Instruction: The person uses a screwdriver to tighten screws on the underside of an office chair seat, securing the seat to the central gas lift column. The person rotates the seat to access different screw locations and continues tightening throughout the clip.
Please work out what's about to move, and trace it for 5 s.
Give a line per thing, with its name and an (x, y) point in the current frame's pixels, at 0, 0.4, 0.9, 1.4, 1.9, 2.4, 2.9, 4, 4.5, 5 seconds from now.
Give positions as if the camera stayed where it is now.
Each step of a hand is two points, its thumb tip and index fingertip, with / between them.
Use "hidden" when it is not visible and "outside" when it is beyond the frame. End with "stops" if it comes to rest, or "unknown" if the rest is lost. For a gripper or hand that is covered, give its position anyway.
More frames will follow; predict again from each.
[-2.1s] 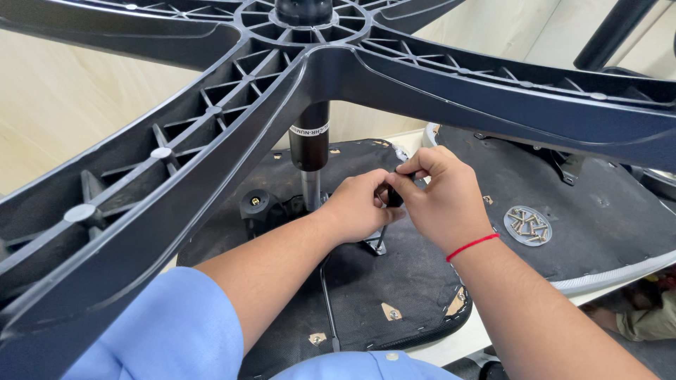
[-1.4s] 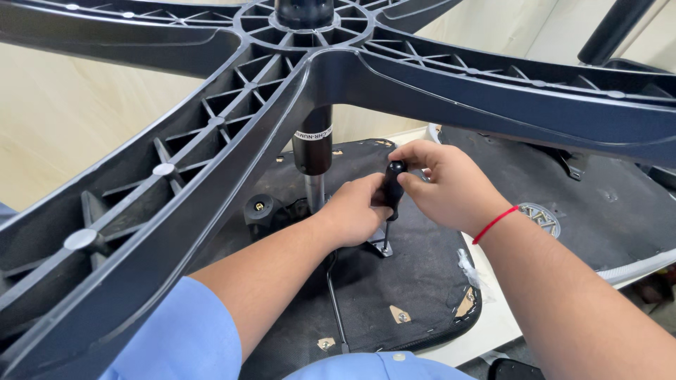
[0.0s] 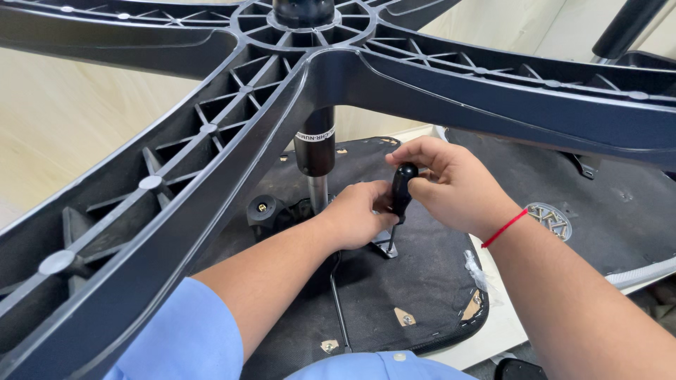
left hand: (397, 220)/(402, 203) (398, 220)/(406, 200) (400, 220)/(396, 202) (403, 221)/(396, 201) (402, 217)/(393, 200) (401, 221)/(397, 201) (404, 221)/(403, 203) (412, 218)/(397, 209) (417, 218)/(407, 205) (411, 219)/(405, 200)
right hand: (408, 187)/(390, 164) (404, 185)/(391, 167) (399, 188)/(395, 167) (394, 186)/(403, 175) (396, 184)/(397, 167) (397, 186)/(392, 169) (398, 187)/(393, 163) (404, 186)/(415, 179) (434, 149)/(437, 147) (408, 177)/(396, 156)

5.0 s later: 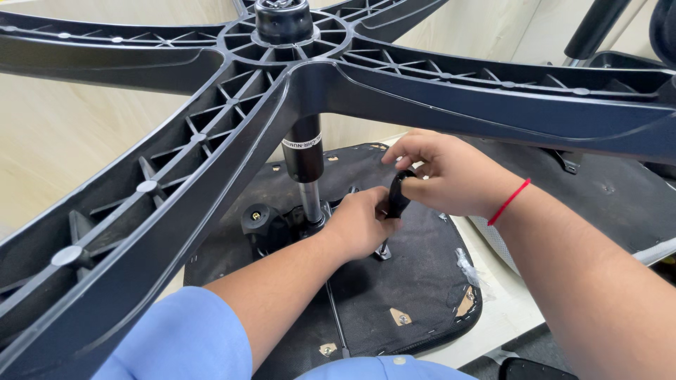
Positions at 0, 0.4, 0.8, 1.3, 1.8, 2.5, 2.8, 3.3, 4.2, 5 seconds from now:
black-handled screwdriver: (396, 207) (389, 205) (378, 182) (378, 180) (364, 182) (368, 200) (406, 241) (411, 260) (412, 279) (412, 283)
small metal screw: (382, 252) (383, 251) (384, 241) (396, 244) (512, 212) hidden hidden hidden hidden hidden
left hand: (399, 225)/(393, 207) (392, 222)/(393, 200) (383, 195)/(380, 183) (384, 190)/(383, 180) (373, 195)/(367, 177) (376, 215)/(372, 204) (407, 262)/(405, 247) (412, 281)/(410, 264) (415, 310)/(414, 286) (407, 307)/(418, 290)
right hand: (393, 184)/(382, 165) (398, 193)/(379, 173) (417, 202)/(403, 187) (396, 242)/(388, 231) (506, 211)/(511, 207) (506, 206)/(509, 199) (420, 234)/(409, 215) (412, 258)/(404, 248) (419, 292)/(403, 266) (404, 302)/(429, 278)

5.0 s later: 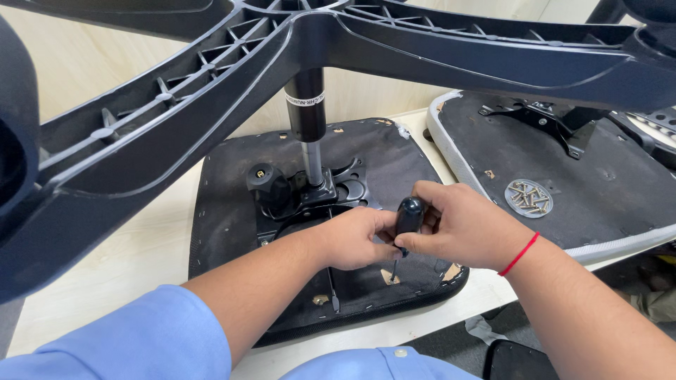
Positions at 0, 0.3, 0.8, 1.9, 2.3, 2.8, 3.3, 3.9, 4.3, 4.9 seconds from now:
left hand: (399, 256)/(411, 242) (395, 259)/(402, 244) (409, 264)/(405, 241) (408, 262)/(415, 241) (415, 267)/(407, 241) (409, 260)/(409, 237) (410, 257)/(416, 236) (410, 260)/(408, 239) (401, 256)/(413, 237) (406, 262)/(397, 244)
right hand: (395, 244)/(421, 226) (387, 221)/(419, 222) (404, 228)/(392, 213) (406, 229)/(407, 222) (416, 231)/(430, 210) (408, 229)/(408, 217) (404, 231)/(397, 210) (418, 225)/(408, 206) (421, 219)/(404, 203) (401, 225)/(400, 198)

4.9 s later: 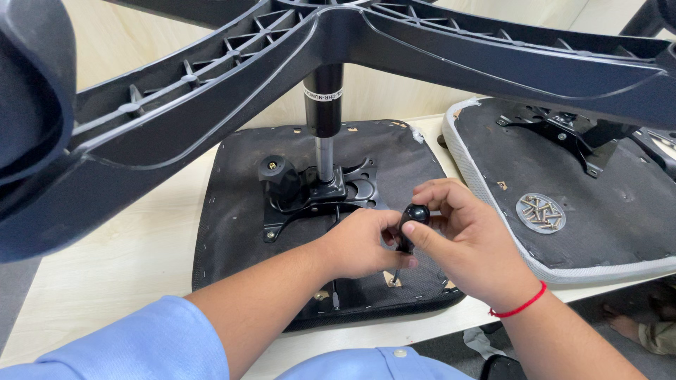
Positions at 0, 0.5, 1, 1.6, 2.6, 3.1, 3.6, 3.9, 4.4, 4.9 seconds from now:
left hand: (411, 266)/(403, 247) (406, 267)/(404, 246) (409, 261)/(414, 234) (408, 263)/(416, 239) (408, 265)/(400, 248) (405, 263)/(398, 243) (407, 268)/(405, 243) (408, 268)/(406, 249) stops
right hand: (410, 228)/(411, 201) (408, 230)/(413, 213) (411, 225)/(410, 203) (428, 221)/(417, 197) (406, 225)/(406, 205) (400, 223)/(406, 208) (403, 225)/(410, 206) (417, 227)/(414, 205) (418, 223)/(417, 206) (421, 221)/(416, 205)

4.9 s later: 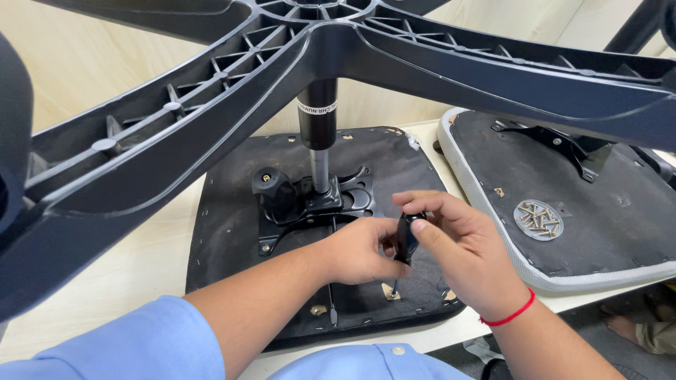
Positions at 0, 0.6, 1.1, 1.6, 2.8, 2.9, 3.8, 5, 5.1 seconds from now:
right hand: (416, 232)/(410, 216) (404, 231)/(410, 217) (407, 232)/(407, 218) (404, 229)/(409, 214) (421, 228)/(416, 206) (410, 230)/(417, 209) (407, 231)/(413, 207) (402, 237)/(409, 216) (408, 229)/(414, 212)

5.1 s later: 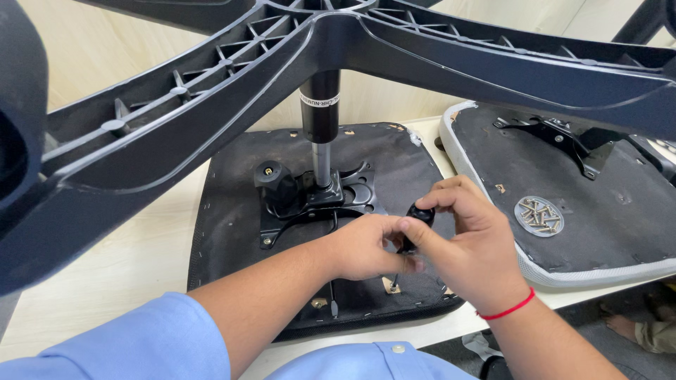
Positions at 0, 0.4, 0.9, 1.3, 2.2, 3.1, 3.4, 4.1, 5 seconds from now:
black-handled screwdriver: (410, 240) (413, 238) (412, 240) (410, 249) (394, 224) (381, 219) (385, 220) (402, 222) (471, 217)
small metal screw: (393, 285) (396, 288) (396, 286) (404, 294) (399, 279) (536, 208) (546, 204) hidden hidden
left hand: (417, 268)/(417, 253) (412, 268)/(406, 249) (416, 274)/(406, 255) (400, 267)/(408, 259) (393, 240)/(400, 231) (373, 230)/(369, 233) (376, 233)/(373, 235) (399, 236)/(394, 234) (458, 263)/(456, 221)
right hand: (411, 225)/(418, 209) (421, 226)/(421, 214) (410, 233)/(417, 216) (416, 233)/(405, 211) (398, 274)/(415, 257) (536, 210)/(540, 203) (548, 210)/(551, 203) (446, 212)/(450, 191) (470, 222)/(468, 186)

